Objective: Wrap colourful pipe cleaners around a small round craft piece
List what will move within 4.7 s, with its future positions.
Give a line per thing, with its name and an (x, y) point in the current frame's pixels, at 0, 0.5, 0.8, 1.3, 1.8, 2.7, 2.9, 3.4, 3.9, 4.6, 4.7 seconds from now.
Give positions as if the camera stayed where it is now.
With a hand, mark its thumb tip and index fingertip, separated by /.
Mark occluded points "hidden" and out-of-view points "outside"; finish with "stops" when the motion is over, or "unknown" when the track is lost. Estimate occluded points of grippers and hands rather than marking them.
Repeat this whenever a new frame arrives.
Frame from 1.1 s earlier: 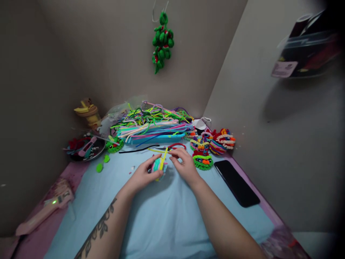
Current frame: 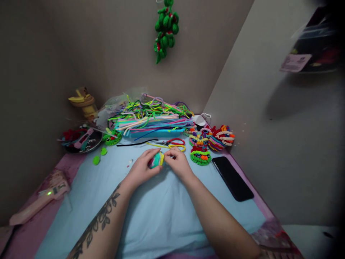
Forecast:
round multicoloured pipe cleaner craft piece: (157, 160) (156, 160) (156, 158) (152, 152) (157, 156) (159, 162) (156, 157) (160, 164) (154, 153) stops
yellow pipe cleaner: (162, 159) (161, 159) (160, 157) (155, 150) (162, 155) (166, 166) (163, 159) (166, 159) (157, 148) stops
left hand: (160, 167)/(162, 149) (160, 165)/(160, 149) (161, 163)/(159, 147) (157, 156)/(152, 142) (162, 162)/(159, 145) (164, 170)/(164, 151) (162, 164)/(159, 147) (166, 172)/(167, 155) (159, 160)/(153, 142) (161, 162)/(156, 145) (161, 162)/(156, 145)
right hand: (165, 157)/(163, 158) (161, 156)/(163, 157) (161, 165)/(163, 154) (159, 159)/(160, 160) (162, 157)/(167, 150) (165, 158)/(164, 161) (167, 152)/(164, 152) (168, 153)/(170, 157) (161, 156)/(164, 158) (161, 161)/(167, 163) (160, 161)/(167, 163)

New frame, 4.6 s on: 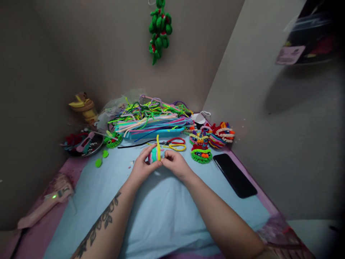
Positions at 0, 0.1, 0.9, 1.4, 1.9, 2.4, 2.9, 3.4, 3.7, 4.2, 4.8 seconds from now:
round multicoloured pipe cleaner craft piece: (156, 155) (156, 154) (156, 158) (161, 162) (160, 160) (158, 158) (156, 159) (155, 160) (156, 160) (156, 158) (155, 156)
yellow pipe cleaner: (158, 150) (159, 149) (163, 155) (166, 159) (164, 158) (161, 155) stops
left hand: (162, 161)/(156, 145) (162, 162)/(156, 145) (160, 164)/(158, 146) (164, 168)/(164, 151) (166, 167)/(163, 149) (164, 164)/(160, 148) (162, 163)/(159, 147) (162, 162)/(159, 146) (163, 165)/(162, 149) (162, 163)/(160, 147) (161, 160)/(157, 146)
right hand: (161, 160)/(168, 162) (161, 160)/(167, 163) (166, 152)/(167, 155) (166, 152)/(168, 154) (164, 153)/(167, 150) (163, 154)/(164, 151) (162, 158)/(158, 152) (163, 157)/(158, 156) (163, 160)/(162, 160) (164, 155)/(161, 155) (162, 157)/(166, 153)

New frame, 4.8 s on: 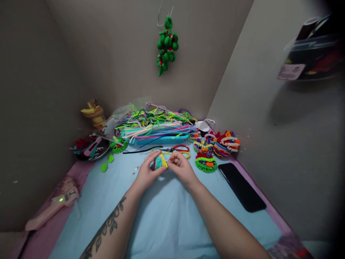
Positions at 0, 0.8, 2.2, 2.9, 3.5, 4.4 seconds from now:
round multicoloured pipe cleaner craft piece: (160, 163) (162, 166) (164, 165) (164, 169) stops
yellow pipe cleaner: (164, 161) (166, 164) (163, 171) (164, 173) (164, 166) (164, 169)
left hand: (166, 167)/(162, 152) (167, 171)/(167, 157) (159, 165)/(161, 166) (160, 168)/(159, 171) (158, 166)/(155, 167) (161, 164)/(161, 169)
right hand: (167, 164)/(171, 160) (168, 161)/(174, 157) (169, 170)/(166, 173) (169, 168)/(166, 170) (173, 164)/(167, 160) (165, 168)/(164, 167)

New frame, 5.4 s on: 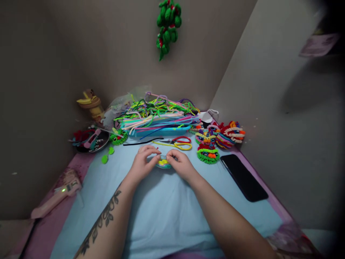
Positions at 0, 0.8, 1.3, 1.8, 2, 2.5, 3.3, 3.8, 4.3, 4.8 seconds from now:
round multicoloured pipe cleaner craft piece: (164, 163) (164, 162) (165, 161) (166, 152) (160, 152) stops
yellow pipe cleaner: (163, 163) (163, 162) (165, 161) (166, 150) (161, 150) (163, 152) (164, 152) (165, 153) stops
left hand: (160, 156)/(161, 154) (158, 155)/(160, 154) (161, 157)/(161, 162) (162, 156)/(157, 144) (167, 159)/(156, 140) (167, 162)/(159, 141) (163, 155)/(158, 142) (162, 154)/(159, 143) (165, 159)/(158, 142) (165, 160)/(159, 143)
right hand: (168, 157)/(168, 160) (167, 157)/(169, 161) (167, 156)/(167, 161) (171, 149)/(172, 154) (168, 152)/(169, 152) (165, 157)/(166, 162) (165, 155)/(168, 162) (165, 156)/(167, 160) (167, 154)/(169, 151) (167, 155)/(172, 148)

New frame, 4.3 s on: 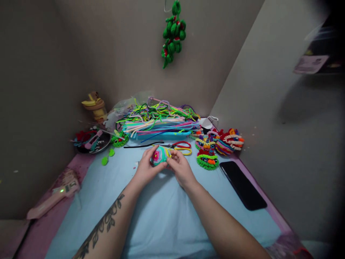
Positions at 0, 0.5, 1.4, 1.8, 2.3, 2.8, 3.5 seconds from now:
round multicoloured pipe cleaner craft piece: (161, 156) (160, 158) (158, 154) (159, 156) (158, 161) (150, 152) (129, 149)
yellow pipe cleaner: (168, 154) (167, 155) (163, 154) (162, 156) (164, 159) (154, 150) (129, 153)
left hand: (165, 163)/(159, 146) (165, 164)/(160, 147) (162, 158)/(155, 145) (162, 160)/(158, 147) (166, 169)/(161, 151) (153, 153)/(149, 144) (122, 148)/(128, 146)
right hand: (167, 159)/(169, 155) (167, 159)/(173, 153) (165, 160)/(165, 156) (165, 161)/(166, 155) (166, 161)/(166, 164) (164, 142)/(164, 140) (142, 134)/(140, 133)

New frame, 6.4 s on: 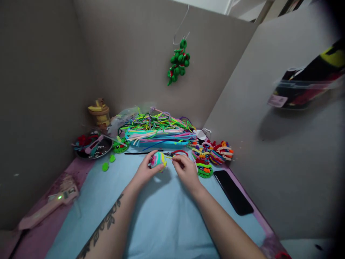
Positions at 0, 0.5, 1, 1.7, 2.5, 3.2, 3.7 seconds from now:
round multicoloured pipe cleaner craft piece: (157, 161) (164, 165) (165, 165) (169, 166) (165, 172) (163, 170) (161, 169)
yellow pipe cleaner: (163, 160) (169, 165) (169, 165) (171, 163) (167, 172) (167, 171) (166, 169)
lilac pipe cleaner: (182, 161) (179, 169) (179, 171) (180, 168) (192, 168) stops
left hand: (163, 166)/(158, 152) (169, 168)/(164, 155) (169, 169)/(163, 156) (168, 171)/(173, 169) (169, 169)/(169, 162) (167, 167)/(164, 159) (166, 168)/(162, 157)
right hand: (175, 161)/(172, 161) (174, 168)/(171, 166) (172, 169)/(173, 171) (174, 166)/(174, 169) (170, 168)/(172, 171) (168, 172)/(172, 172) (168, 172)/(171, 172)

